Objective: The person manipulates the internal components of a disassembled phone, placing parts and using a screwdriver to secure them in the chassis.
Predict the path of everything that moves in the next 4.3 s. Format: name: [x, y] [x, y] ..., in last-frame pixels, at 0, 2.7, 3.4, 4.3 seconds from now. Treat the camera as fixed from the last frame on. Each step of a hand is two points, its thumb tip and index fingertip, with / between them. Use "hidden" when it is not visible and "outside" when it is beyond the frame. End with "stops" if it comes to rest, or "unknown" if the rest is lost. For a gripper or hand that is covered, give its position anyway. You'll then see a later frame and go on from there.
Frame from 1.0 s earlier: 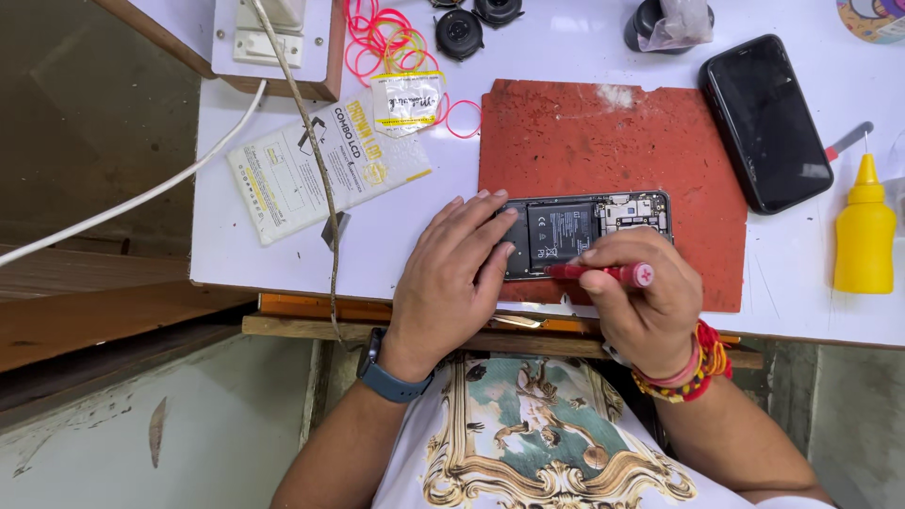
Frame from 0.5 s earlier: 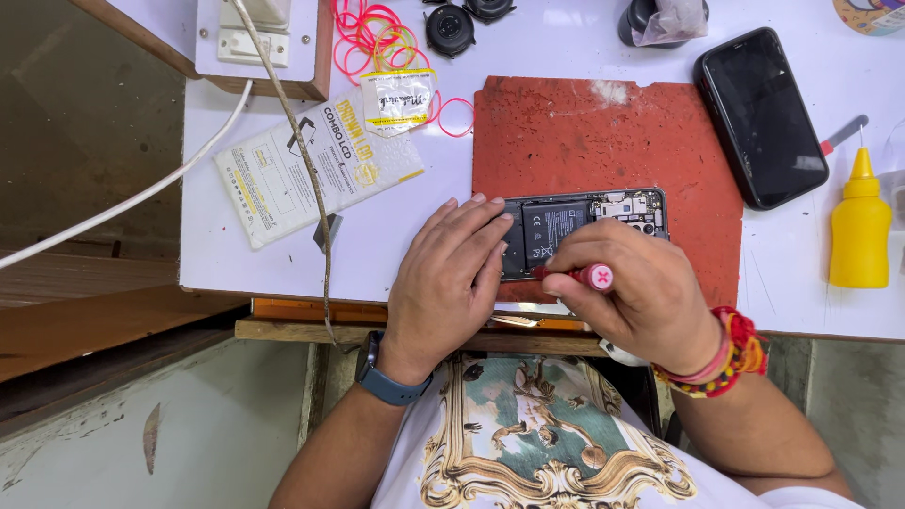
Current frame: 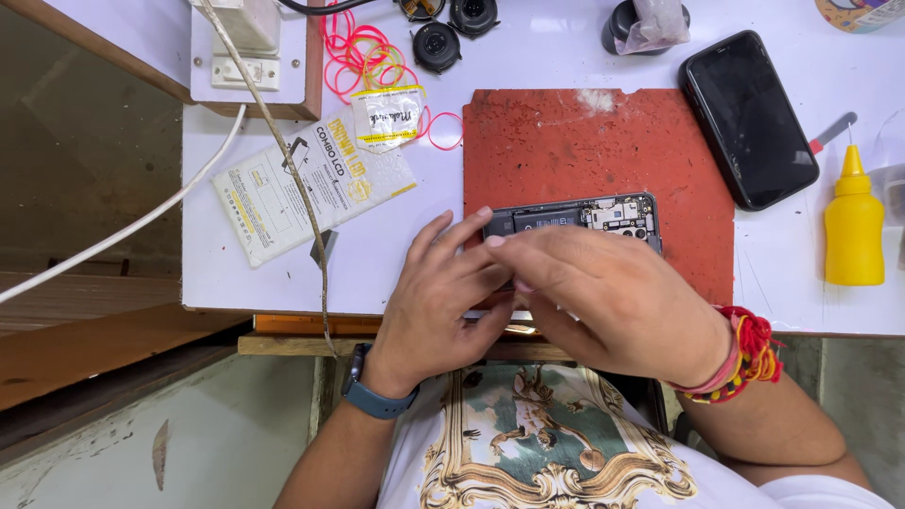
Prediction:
black smartphone: [748, 120] hidden [802, 68] [802, 68]
left hand: [506, 301]/[516, 265] [525, 291]/[516, 269] [520, 293]/[508, 272] [518, 298]/[514, 230]

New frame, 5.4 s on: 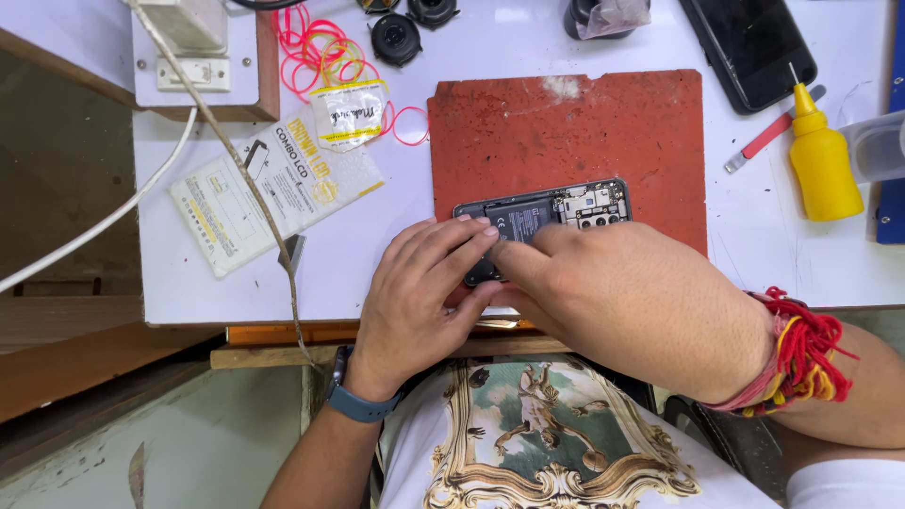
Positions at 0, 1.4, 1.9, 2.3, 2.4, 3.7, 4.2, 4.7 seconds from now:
red precision screwdriver: hidden [580, 242] [719, 216] [715, 216] [712, 217] [724, 215] [718, 212] [716, 212]
left hand: [493, 288]/[491, 230] [492, 270]/[482, 253] [492, 266]/[483, 259] [472, 259]/[481, 223] [478, 255]/[483, 222] [482, 265]/[489, 237] [489, 269]/[487, 241] [481, 243]/[484, 220]
right hand: [532, 304]/[519, 271] [577, 261]/[598, 242] [738, 220]/[739, 224] [736, 219]/[734, 224] [732, 222]/[730, 225] [731, 222]/[737, 222] [722, 218]/[729, 216] [719, 218]/[728, 218]

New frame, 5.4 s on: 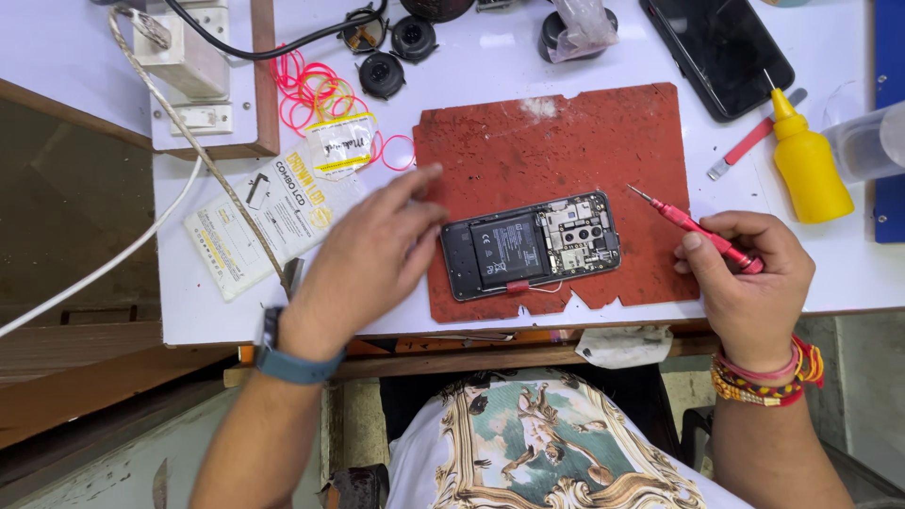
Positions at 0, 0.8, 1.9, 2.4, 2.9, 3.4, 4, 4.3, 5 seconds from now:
red precision screwdriver: [694, 229] [622, 243] [464, 223] [456, 223] [470, 203] [481, 208] [617, 122] [607, 109] [598, 115]
left hand: [432, 238]/[437, 219] [457, 303]/[444, 263] [458, 295]/[448, 263] [456, 293]/[445, 262] [456, 293]/[445, 260] [455, 289]/[447, 259] [435, 263]/[442, 255] [440, 262]/[433, 254] [454, 201]/[449, 194]
right hand: [694, 234]/[706, 231] [622, 257]/[619, 236] [465, 242]/[458, 208] [452, 248]/[439, 215] [462, 234]/[431, 174] [483, 229]/[442, 177] [608, 130]/[618, 75] [598, 117]/[613, 72] [585, 120]/[604, 72]

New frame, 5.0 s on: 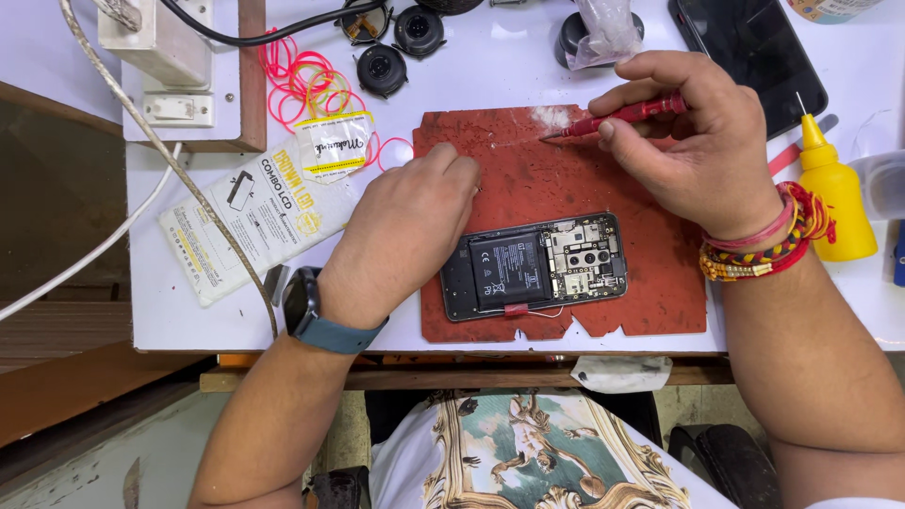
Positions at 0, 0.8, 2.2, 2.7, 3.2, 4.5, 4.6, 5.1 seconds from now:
red precision screwdriver: [619, 117] [619, 124] [550, 235] [569, 241] [554, 245] [608, 181] [610, 179] [593, 198]
disassembled phone with exposed battery: [534, 267] [534, 267] [568, 250] [572, 252] stops
left hand: [462, 198]/[456, 190] [454, 233]/[447, 203] [513, 309]/[492, 230] [515, 311]/[500, 258] [513, 308]/[506, 265] [515, 277]/[515, 260] [501, 237]/[501, 221] [455, 233]/[473, 203]
right hand: [605, 122]/[629, 72] [605, 125]/[630, 71] [529, 247]/[531, 202] [560, 238]/[569, 198] [539, 256]/[546, 219] [589, 171]/[603, 129] [591, 169]/[607, 127] [584, 182]/[599, 143]

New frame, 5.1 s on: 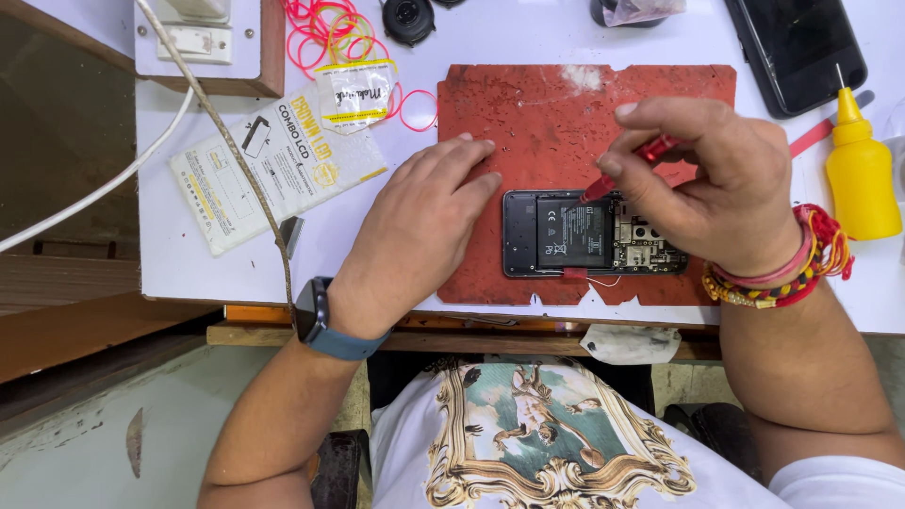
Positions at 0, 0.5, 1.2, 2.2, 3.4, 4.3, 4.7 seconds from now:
red precision screwdriver: [622, 170] [569, 242] hidden hidden hidden [570, 225] [609, 178]
left hand: [471, 203]/[492, 173] [489, 266]/[501, 240] [485, 266]/[505, 241] [532, 282]/[544, 257] [522, 280]/[533, 237] [511, 284]/[512, 232] [492, 281]/[501, 275]
right hand: [613, 152]/[635, 110] [541, 247]/[558, 212] [530, 262]/[540, 222] [542, 284]/[529, 235] [543, 270]/[528, 236] [556, 244]/[586, 178] [596, 189]/[641, 125]

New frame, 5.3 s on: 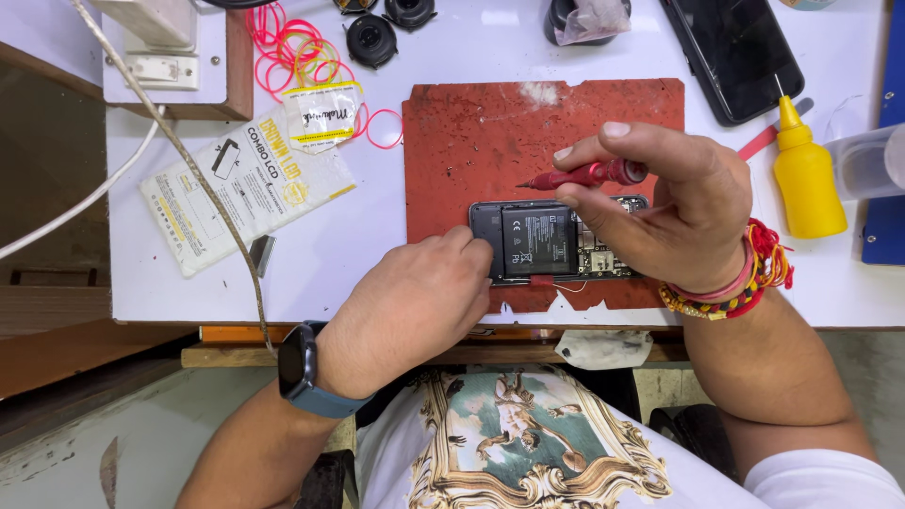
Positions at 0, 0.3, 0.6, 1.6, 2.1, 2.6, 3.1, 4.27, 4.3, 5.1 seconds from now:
red precision screwdriver: [585, 175] [605, 159] [657, 123] [691, 115] [663, 139] [613, 134] [575, 155] [559, 171] [559, 169] [543, 185]
left hand: [475, 285]/[465, 279] [486, 286]/[468, 276] [474, 294]/[472, 284] [474, 206]/[462, 203] [455, 250]/[477, 214] [480, 282]/[495, 238] [502, 287]/[495, 237] stops
right hand: [569, 187]/[613, 124] [585, 167]/[638, 104] [641, 138]/[723, 65] [671, 127]/[777, 53] [643, 146]/[713, 49] [597, 136]/[638, 51] [561, 162]/[579, 91] [564, 197]/[555, 153] [562, 196]/[555, 155] [564, 209]/[522, 168]

